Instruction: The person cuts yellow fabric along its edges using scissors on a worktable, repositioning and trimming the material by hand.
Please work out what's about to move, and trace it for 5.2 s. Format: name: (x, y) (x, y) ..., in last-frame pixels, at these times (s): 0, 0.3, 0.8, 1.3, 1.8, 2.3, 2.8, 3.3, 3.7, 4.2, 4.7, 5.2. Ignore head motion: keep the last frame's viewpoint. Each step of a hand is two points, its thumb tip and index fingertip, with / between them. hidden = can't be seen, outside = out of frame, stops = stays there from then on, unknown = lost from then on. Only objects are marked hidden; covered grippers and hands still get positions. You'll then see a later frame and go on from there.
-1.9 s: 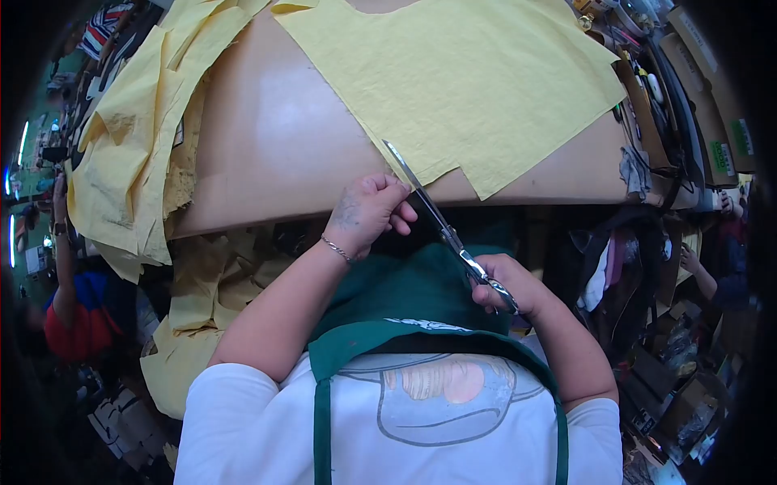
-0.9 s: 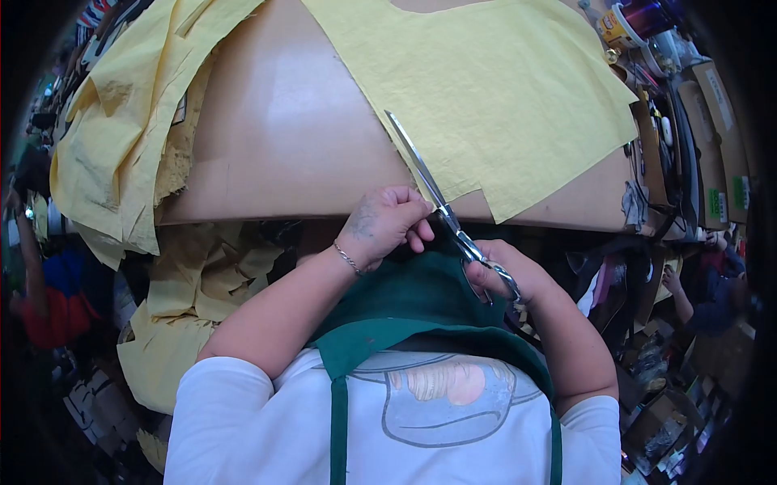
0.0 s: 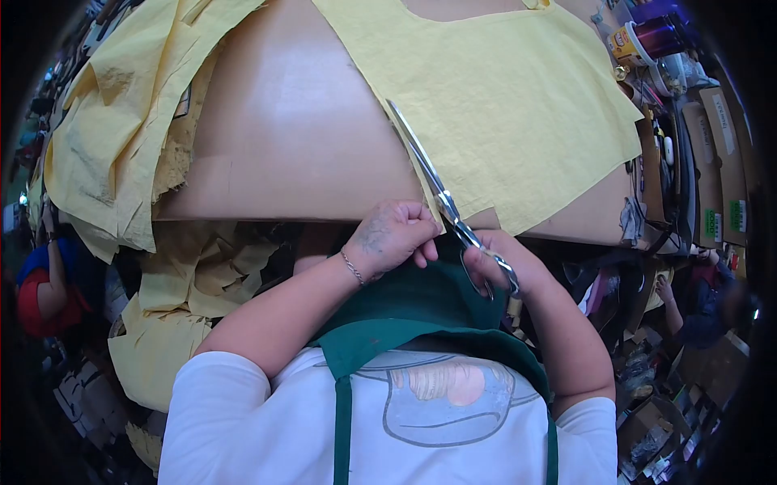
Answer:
large metal scissors: (447, 204) (438, 193) (425, 165) (412, 146) (401, 127) (389, 107) (395, 115) (602, 153) (606, 155) (615, 161) (527, 310) (532, 278)
yellow bag-shaped fabric panel: (492, 109) (489, 109) (490, 105) (489, 103) (491, 102) (486, 98) (489, 101) (489, 101) (507, 112) (445, 105) (448, 107) (448, 121)
thin yellow fabric strip: (429, 198) (423, 191) (420, 183) (417, 180) (416, 174) (412, 169) (391, 185) hidden hidden hidden hidden hidden
left hand: (440, 224)/(436, 235) (438, 225)/(434, 237) (439, 229)/(436, 240) (437, 228)/(436, 241) (436, 232)/(437, 242) (437, 233)/(435, 244) (343, 257)/(332, 256) (324, 257)/(321, 251) (480, 108)/(486, 74) (450, 229)/(438, 150) (429, 237)/(483, 204) (409, 255)/(473, 230)
right hand: (461, 252)/(474, 270) (454, 239)/(460, 261) (439, 204)/(453, 242) (425, 173)/(448, 218) (407, 153)/(439, 201) (394, 127)/(429, 175) (398, 173)/(438, 188) (571, 181)/(596, 195) (580, 181)/(600, 195) (585, 182)/(605, 195) (505, 357)/(503, 352) (530, 326)/(501, 327)

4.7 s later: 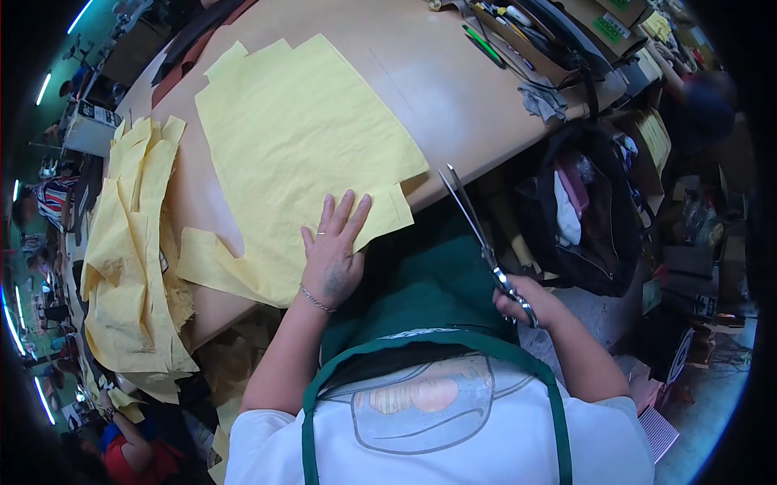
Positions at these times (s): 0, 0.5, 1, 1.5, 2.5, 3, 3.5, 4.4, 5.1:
large metal scissors: (488, 252) (453, 223) (459, 231) (463, 241) (458, 231) (456, 216) (455, 215) (449, 192) (447, 181)
yellow bag-shaped fabric panel: (303, 158) (313, 166) (315, 167) (316, 169) (326, 180) (330, 186) (334, 193) (343, 201) (345, 205)
left hand: (350, 252)/(367, 201) (349, 274)/(380, 224) (352, 273)/(379, 225) (347, 275)/(380, 226) (360, 296)/(393, 252) unknown
right hand: (490, 306)/(500, 302) (469, 264)/(471, 282) (464, 278)/(480, 288) (466, 283)/(482, 294) (459, 269)/(478, 290) (457, 252)/(471, 276) (454, 247)/(473, 278) (440, 222)/(458, 252) (434, 204)/(453, 239)

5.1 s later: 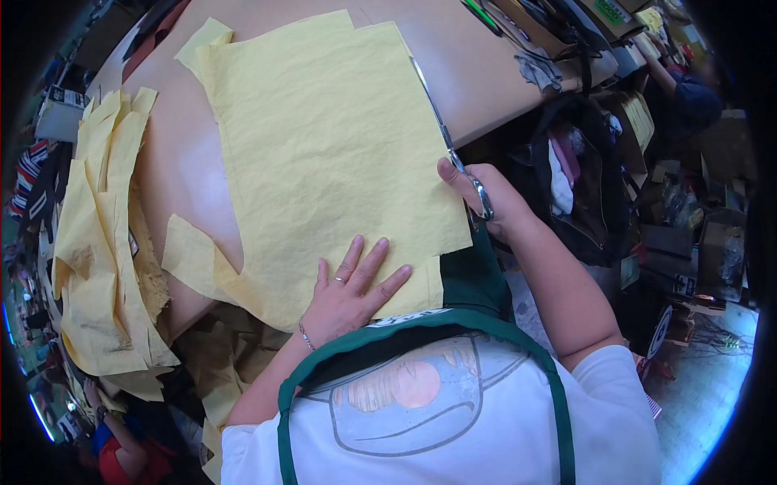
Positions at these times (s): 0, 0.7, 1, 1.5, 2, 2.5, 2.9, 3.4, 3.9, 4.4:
large metal scissors: (448, 139) (441, 114) (434, 94) (438, 98) (465, 82) (359, 66) (422, 49) (443, 56) (463, 44) (501, 88)
yellow bag-shaped fabric panel: (334, 167) (337, 172) (338, 177) (335, 179) (332, 181) (313, 170) (304, 115) (258, 64) (267, 136) (295, 123)
left hand: (383, 311)/(410, 271) (382, 325)/(404, 286) (375, 321)/(410, 297) unknown
right hand: (437, 162)/(453, 202) (428, 134)/(438, 167) (432, 100)/(432, 136) (426, 109)/(435, 136) (452, 87)/(456, 118) (395, 83)/(405, 64) (442, 82)/(452, 75) (460, 97)/(466, 93) (471, 78)/(488, 76) (483, 130)/(503, 132)

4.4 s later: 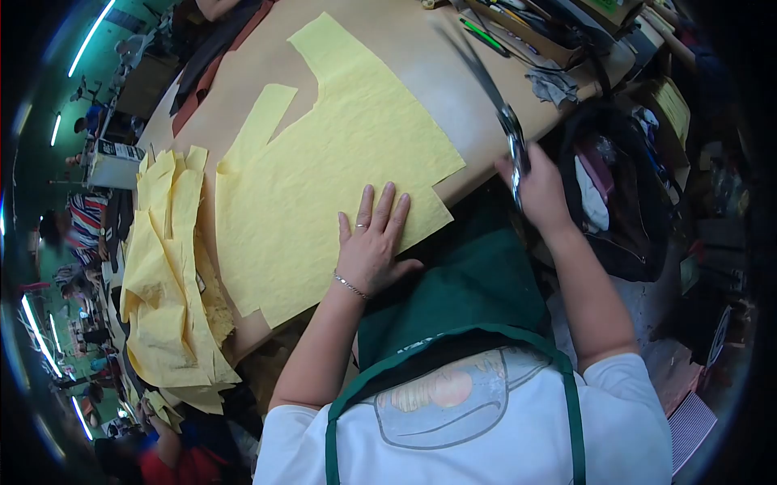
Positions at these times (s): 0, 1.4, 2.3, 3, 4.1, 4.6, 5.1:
large metal scissors: (507, 119) (492, 235) (489, 227) (494, 238) (491, 238) (484, 218) (487, 222)
yellow bag-shaped fabric panel: (328, 182) hidden (354, 203) hidden hidden (360, 222) (362, 224)
right hand: (495, 166)/(517, 163) (496, 281)/(511, 292) (497, 266)/(510, 282) (494, 278)/(514, 294) (489, 277)/(512, 295) (495, 250)/(507, 275) (490, 259)/(505, 279)

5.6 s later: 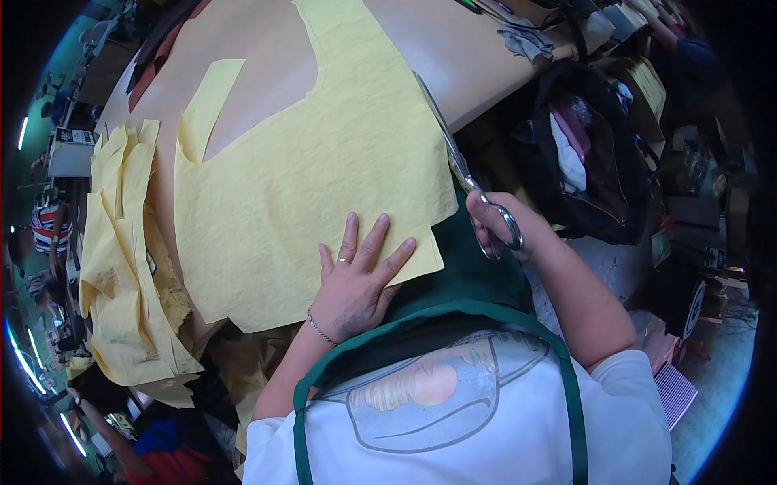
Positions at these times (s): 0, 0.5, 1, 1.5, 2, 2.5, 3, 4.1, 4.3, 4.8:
large metal scissors: (459, 162) (455, 147) (459, 152) (464, 160) (467, 167) (470, 169) (466, 148) (461, 125) (461, 128) (454, 107)
yellow bag-shaped fabric panel: (322, 179) (327, 187) (328, 189) (328, 189) (330, 191) (333, 192) (338, 195) (337, 202) stops
left hand: (389, 289)/(413, 245) (395, 302)/(420, 257) (392, 303)/(419, 258) (396, 303)/(417, 258) (394, 306)/(418, 261) (396, 308)/(420, 263) (399, 314)/(423, 271) (401, 323)/(423, 279) stops
right hand: (468, 195)/(483, 230) (466, 174)/(477, 214) (463, 183)/(481, 218) (479, 193)/(485, 226) (478, 204)/(485, 233) (472, 205)/(487, 235) (475, 178)/(484, 218) (467, 149)/(473, 192) (464, 155)/(473, 195) (461, 122)/(478, 170)

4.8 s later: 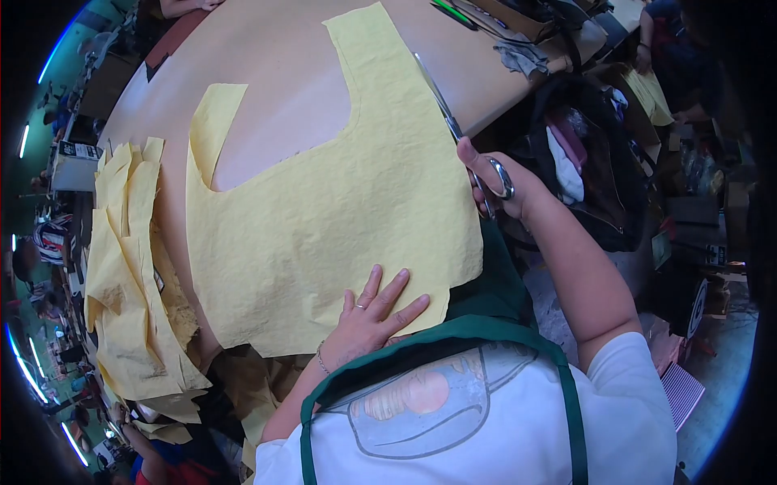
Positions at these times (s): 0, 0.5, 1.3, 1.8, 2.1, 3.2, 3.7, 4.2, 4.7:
large metal scissors: (454, 129) (455, 126) (446, 105) (451, 112) (444, 94) (439, 81) (440, 90) (436, 80) (436, 80)
yellow bag-shaped fabric panel: (344, 224) (344, 225) (347, 229) (347, 232) (348, 234) (349, 246) (345, 248) stops
right hand: (461, 144)/(478, 188) (456, 144)/(474, 187) (450, 114)/(465, 164) (445, 127)/(455, 167) (444, 103)/(460, 149) (436, 85)/(447, 127) (431, 103)/(457, 136) (435, 84)/(461, 125) (427, 90)/(459, 125)

